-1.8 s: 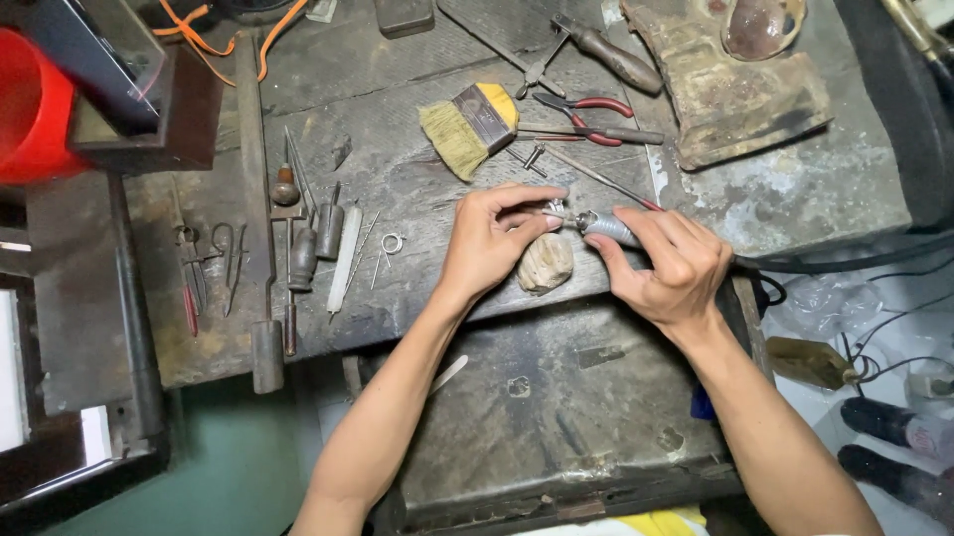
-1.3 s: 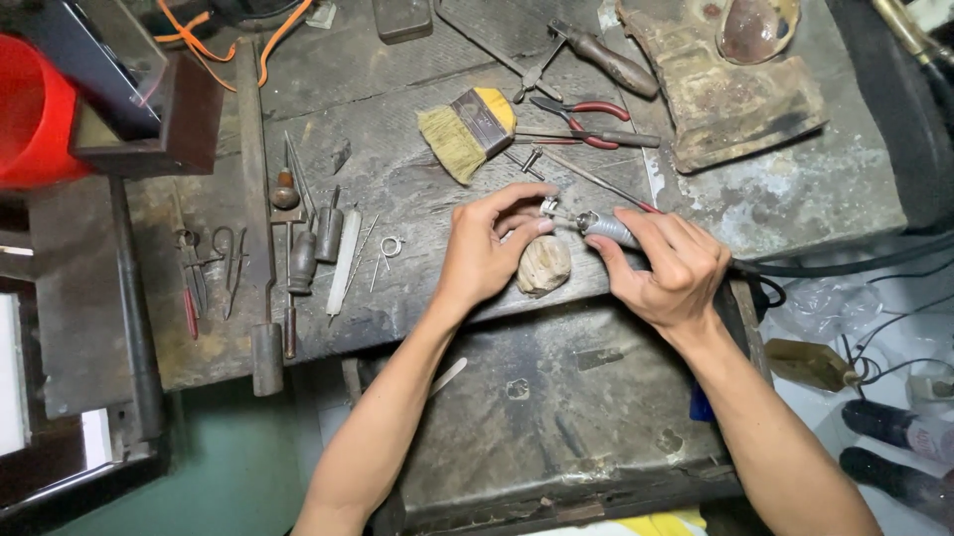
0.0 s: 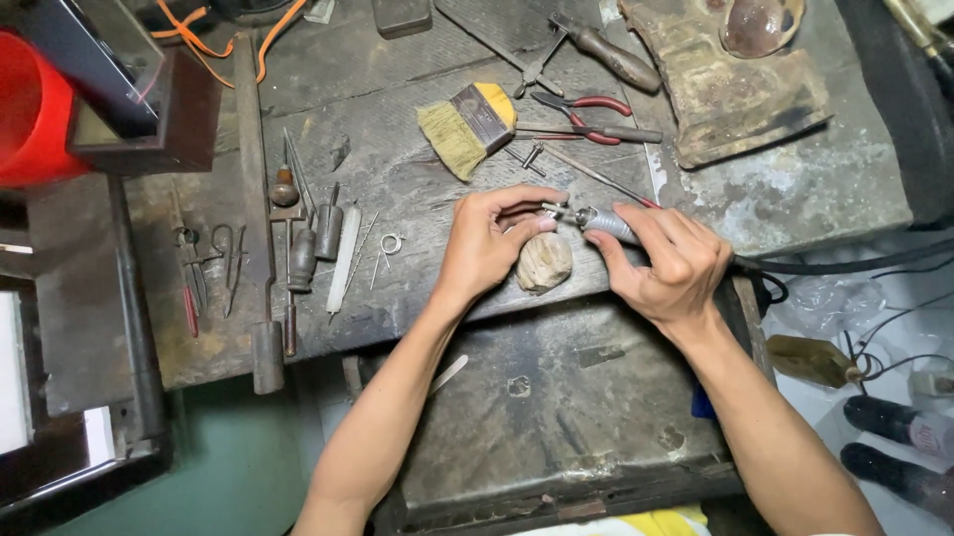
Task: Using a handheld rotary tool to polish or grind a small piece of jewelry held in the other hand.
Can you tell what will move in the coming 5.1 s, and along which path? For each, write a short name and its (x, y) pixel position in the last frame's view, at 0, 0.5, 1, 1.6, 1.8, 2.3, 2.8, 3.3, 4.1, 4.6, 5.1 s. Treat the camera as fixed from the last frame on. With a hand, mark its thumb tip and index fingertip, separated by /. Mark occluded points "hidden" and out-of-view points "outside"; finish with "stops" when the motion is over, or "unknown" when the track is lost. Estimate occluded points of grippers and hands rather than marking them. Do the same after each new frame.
left hand: (558, 221)/(564, 192) (557, 221)/(563, 192) (557, 222)/(562, 193) (558, 222)/(561, 193) (558, 223)/(559, 193) (559, 221)/(562, 193) (558, 222)/(565, 192) (557, 221)/(565, 193) (556, 222)/(564, 194) (538, 204)/(555, 186) (550, 217)/(545, 183)

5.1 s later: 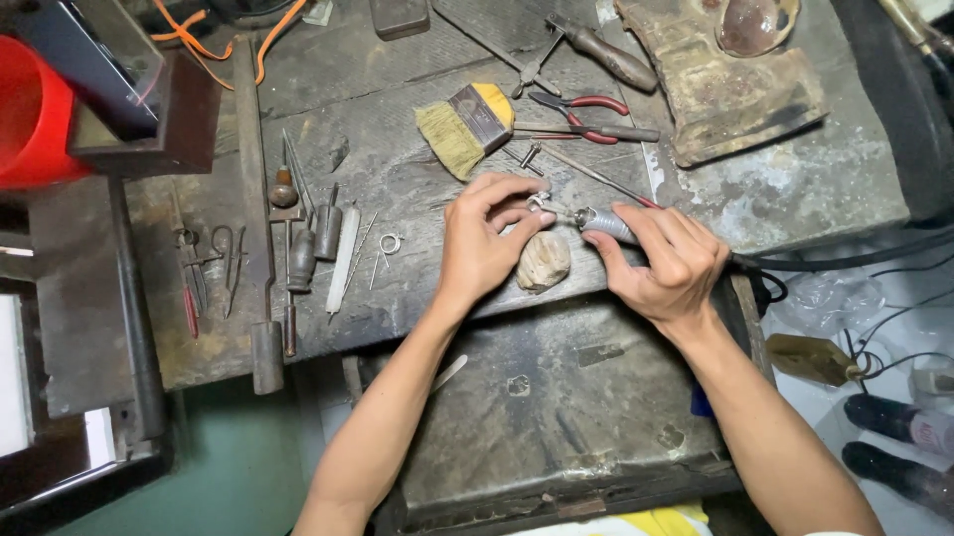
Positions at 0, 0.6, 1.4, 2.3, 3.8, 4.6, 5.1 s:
wide silver ring: (538, 199) (548, 212) stops
left hand: (547, 216)/(543, 182) (556, 222)/(558, 199) stops

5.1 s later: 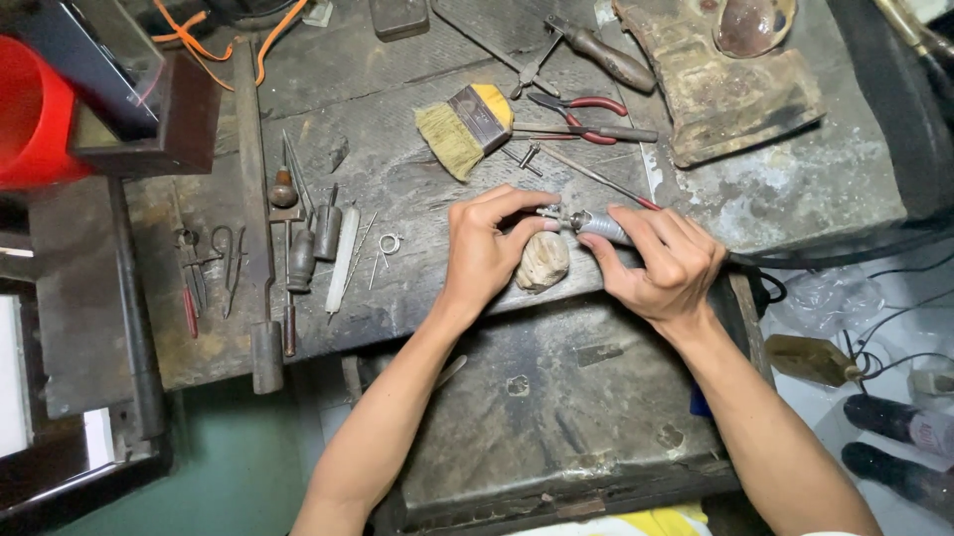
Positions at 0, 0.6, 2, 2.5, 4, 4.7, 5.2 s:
silver rotary tool handpiece: (605, 228) (607, 228) (608, 228) (608, 227) (633, 224) (610, 236) (612, 236)
left hand: (556, 220)/(558, 200) (557, 221)/(558, 198) (557, 221)/(556, 197) (554, 220)/(548, 194) (552, 218)/(548, 184) (554, 217)/(557, 186) (554, 217)/(556, 187)
right hand: (582, 230)/(610, 210) (584, 227)/(610, 208) (584, 228)/(612, 208) (584, 228)/(612, 208) (612, 224)/(642, 209) (589, 240)/(614, 226) (586, 238)/(614, 226)

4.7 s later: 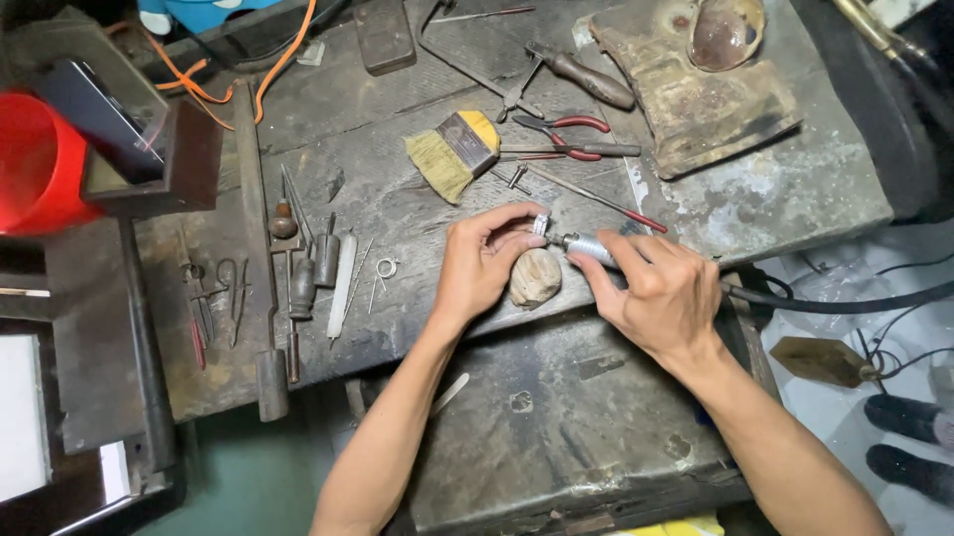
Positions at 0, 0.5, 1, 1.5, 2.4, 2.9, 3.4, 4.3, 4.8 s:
silver rotary tool handpiece: (598, 252) (602, 251) (609, 251) (617, 247) (608, 248) (605, 255) (606, 255) (641, 238) (593, 259)
wide silver ring: (540, 225) (540, 225) (534, 212) (525, 210) (543, 225) (543, 224) (542, 225) (526, 220) (508, 233)
left hand: (543, 235)/(544, 205) (542, 235)/(543, 206) (531, 223)/(528, 191) (530, 225)/(522, 189) (542, 232)/(546, 203) (542, 231)/(547, 204) (540, 232)/(547, 206) (533, 227)/(526, 197) (511, 244)/(495, 203)
right hand: (577, 256)/(601, 241) (575, 254)/(601, 241) (585, 253)/(611, 239) (593, 251)/(622, 237) (578, 251)/(605, 237) (574, 259)/(601, 245) (576, 258)/(604, 246) (606, 238)/(635, 221) (568, 213)/(579, 175)

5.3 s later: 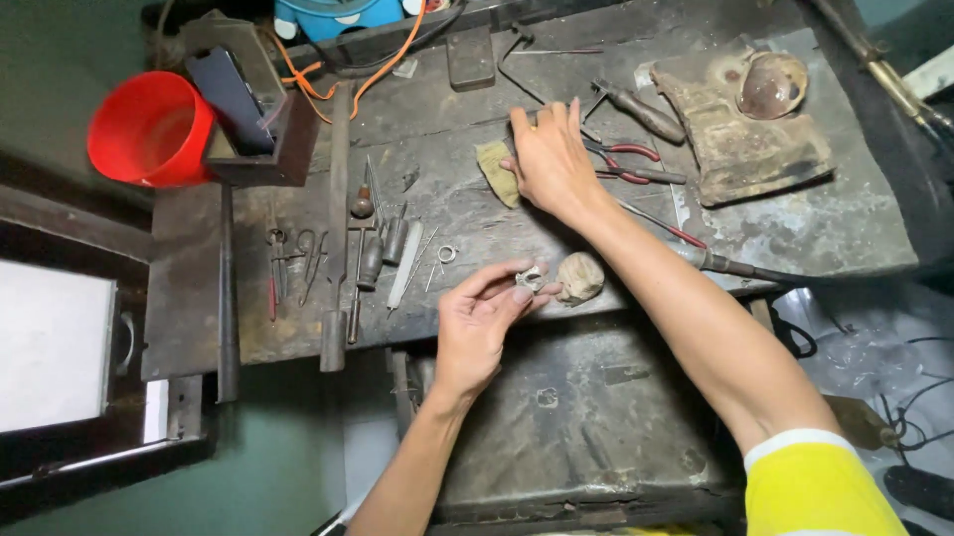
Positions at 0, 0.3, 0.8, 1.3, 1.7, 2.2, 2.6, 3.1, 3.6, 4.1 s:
silver rotary tool handpiece: (689, 258) (689, 258) (689, 258) (689, 258) (689, 258) (689, 258) (621, 258) (623, 253) (619, 253) (615, 253)
wide silver ring: (531, 278) (514, 292) (527, 303) (504, 316) (516, 282) (533, 250) (540, 245) (556, 247) stops
yellow-handled paintbrush: (510, 168) (543, 176) (602, 321) (605, 318) (654, 185) (628, 159) stops
left hand: (530, 290)/(530, 266) (511, 300)/(502, 264) (536, 312)/(533, 290) (496, 312)/(505, 322) (527, 293)/(521, 267) (540, 264)/(532, 233) (548, 257)/(540, 229) (559, 260)/(548, 243) stops
right hand: (505, 163)/(517, 115) (534, 174)/(558, 134) (611, 331)/(642, 293) (606, 318)/(632, 296) (656, 171)/(684, 156) (614, 281)/(644, 232) (628, 278)/(628, 256) (634, 274)/(630, 260) (633, 274)/(627, 262) (626, 273)/(622, 261)

